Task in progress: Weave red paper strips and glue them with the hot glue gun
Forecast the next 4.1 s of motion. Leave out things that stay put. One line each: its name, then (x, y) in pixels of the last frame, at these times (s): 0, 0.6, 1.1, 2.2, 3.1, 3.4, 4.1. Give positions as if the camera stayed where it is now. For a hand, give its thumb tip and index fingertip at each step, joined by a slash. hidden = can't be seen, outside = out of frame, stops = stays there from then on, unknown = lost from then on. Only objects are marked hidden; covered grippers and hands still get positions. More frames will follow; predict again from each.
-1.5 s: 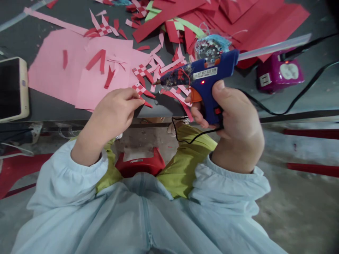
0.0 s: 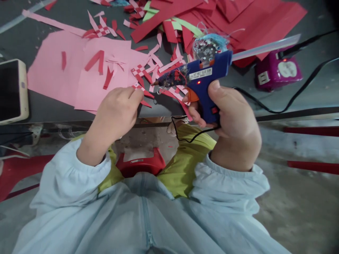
blue hot glue gun: (203, 78) (222, 72) (214, 80) (188, 87) (185, 86) (190, 87) (220, 74)
red and pink woven paper piece: (140, 89) (142, 91) (144, 94) (144, 95) (143, 96) (144, 96) (142, 93)
left hand: (131, 105)/(141, 104) (133, 101)/(147, 99) (134, 100)/(145, 92) (136, 101)/(144, 92) (134, 100)/(144, 91) (134, 101)/(145, 92) (136, 100)/(145, 95)
right hand: (209, 78)/(188, 104) (231, 71)/(203, 103) (223, 78)/(200, 106) (190, 88)/(183, 114) (187, 86)/(177, 110) (192, 88)/(185, 113) (225, 74)/(202, 105)

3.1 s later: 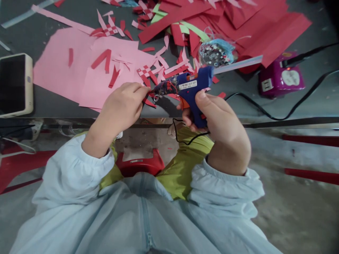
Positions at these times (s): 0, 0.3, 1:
blue hot glue gun: (192, 88) (197, 89) (227, 78)
right hand: (193, 88)/(182, 112) (199, 90)/(189, 114) (232, 78)/(207, 107)

